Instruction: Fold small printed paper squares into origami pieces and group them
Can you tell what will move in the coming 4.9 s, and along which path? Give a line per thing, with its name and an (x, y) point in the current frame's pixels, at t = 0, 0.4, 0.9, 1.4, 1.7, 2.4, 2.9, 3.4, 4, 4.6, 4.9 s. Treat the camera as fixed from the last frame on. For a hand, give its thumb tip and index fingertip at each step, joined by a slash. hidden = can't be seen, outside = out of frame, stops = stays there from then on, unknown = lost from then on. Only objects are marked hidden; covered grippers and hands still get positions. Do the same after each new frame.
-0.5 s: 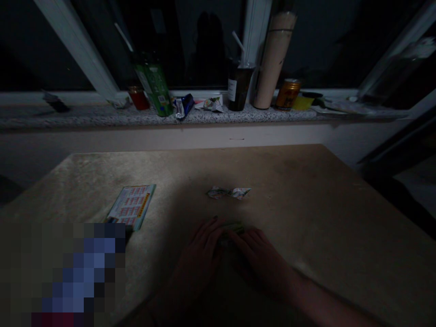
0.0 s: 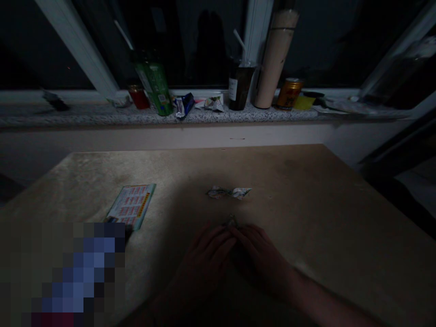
left hand: (228, 252)/(237, 240) (222, 250)/(232, 235) (221, 250)/(227, 235) (223, 265)/(228, 237) (225, 269)/(232, 238) (225, 273)/(232, 238) (227, 276)/(233, 238) (227, 278)/(230, 237) stops
right hand: (238, 256)/(229, 229) (242, 252)/(231, 228) (244, 251)/(236, 231) (246, 243)/(233, 230) (247, 245)/(234, 230) (248, 247)/(234, 236) (240, 238)/(233, 222) (231, 226)/(235, 226) (231, 223)/(236, 227) stops

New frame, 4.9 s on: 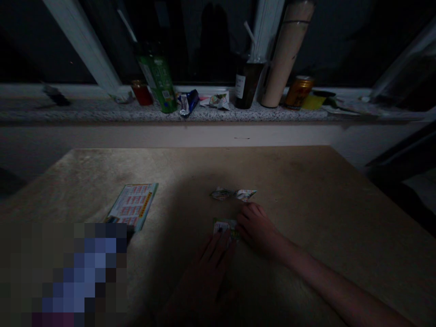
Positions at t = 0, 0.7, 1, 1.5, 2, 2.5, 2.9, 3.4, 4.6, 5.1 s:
right hand: (237, 226)/(238, 226) (237, 225)/(237, 226) (237, 225)/(237, 225) (237, 225)/(237, 225) (243, 258)/(234, 240) (243, 253)/(235, 238) (244, 259)/(235, 244) (244, 260)/(236, 247) (248, 248)/(240, 237) (251, 243)/(241, 233)

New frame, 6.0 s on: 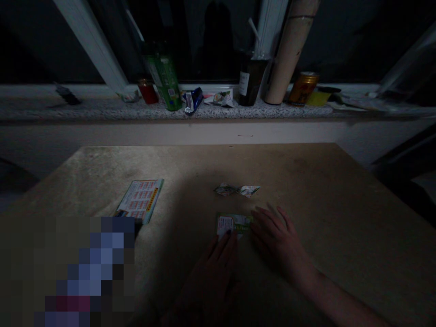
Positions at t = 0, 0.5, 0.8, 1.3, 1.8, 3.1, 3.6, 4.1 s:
small green and white printed paper square: (234, 226) (233, 226) (232, 225) (233, 225) (232, 226) (231, 228) (235, 235) (237, 242)
left hand: (235, 278)/(241, 242) (236, 279)/(242, 243) (236, 280)/(241, 243) (237, 279)/(241, 244) (235, 279)/(242, 243) (232, 255)/(240, 236) (227, 252)/(242, 240) (224, 247)/(231, 241)
right hand: (255, 235)/(249, 227) (254, 235)/(249, 226) (251, 241)/(244, 229) (249, 247)/(242, 238) (258, 239)/(250, 224) (249, 248)/(241, 241) (251, 252)/(243, 250) (259, 249)/(252, 245)

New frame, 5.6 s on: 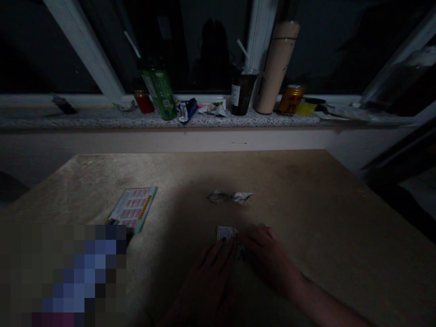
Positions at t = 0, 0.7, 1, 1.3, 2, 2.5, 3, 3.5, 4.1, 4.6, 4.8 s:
left hand: (231, 287)/(240, 250) (229, 279)/(231, 241) (234, 293)/(241, 251) (232, 294)/(241, 249) (235, 298)/(238, 246) (236, 297)/(237, 246) (236, 294)/(238, 245) (235, 290)/(235, 240) (232, 298)/(231, 248) (220, 278)/(224, 238) (220, 270)/(223, 234)
right hand: (248, 248)/(236, 237) (241, 252)/(230, 236) (242, 251)/(233, 232) (247, 248)/(237, 236) (272, 245)/(253, 237) (263, 247)/(247, 243) (249, 273)/(239, 242) (241, 282)/(230, 242) (240, 291)/(224, 249) (238, 272)/(222, 246) (234, 263)/(222, 244)

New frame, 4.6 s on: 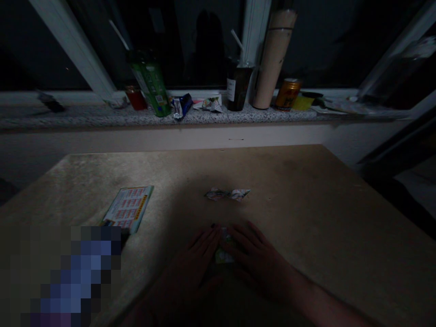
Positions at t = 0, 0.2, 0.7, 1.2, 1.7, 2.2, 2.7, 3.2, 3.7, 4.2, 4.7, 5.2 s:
left hand: (218, 275)/(222, 236) (218, 268)/(221, 232) (215, 260)/(222, 231) (220, 273)/(224, 237) (223, 293)/(224, 247) (223, 298)/(225, 249) (224, 300)/(225, 248) (225, 303)/(225, 248) (224, 303)/(225, 248) (226, 306)/(225, 249) stops
right hand: (236, 268)/(220, 243) (232, 260)/(219, 242) (232, 259)/(220, 242) (233, 258)/(218, 242) (234, 257)/(218, 244) (236, 254)/(225, 237) (235, 258)/(229, 232) (236, 253)/(231, 230) (233, 250)/(229, 231) (238, 263)/(228, 247) (238, 270)/(231, 257) (241, 274)/(230, 272)

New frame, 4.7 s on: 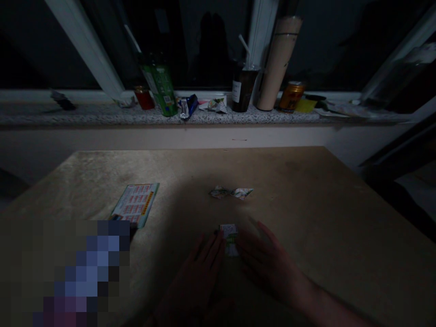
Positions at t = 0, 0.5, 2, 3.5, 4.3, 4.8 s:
left hand: (230, 299)/(229, 245) (230, 299)/(229, 245) (231, 303)/(228, 246) (229, 284)/(230, 239) (232, 258)/(236, 229) (220, 251)/(239, 236)
right hand: (242, 265)/(234, 253) (244, 269)/(234, 267) (239, 253)/(231, 234) (244, 275)/(235, 269) (241, 258)/(233, 242) (249, 250)/(240, 247)

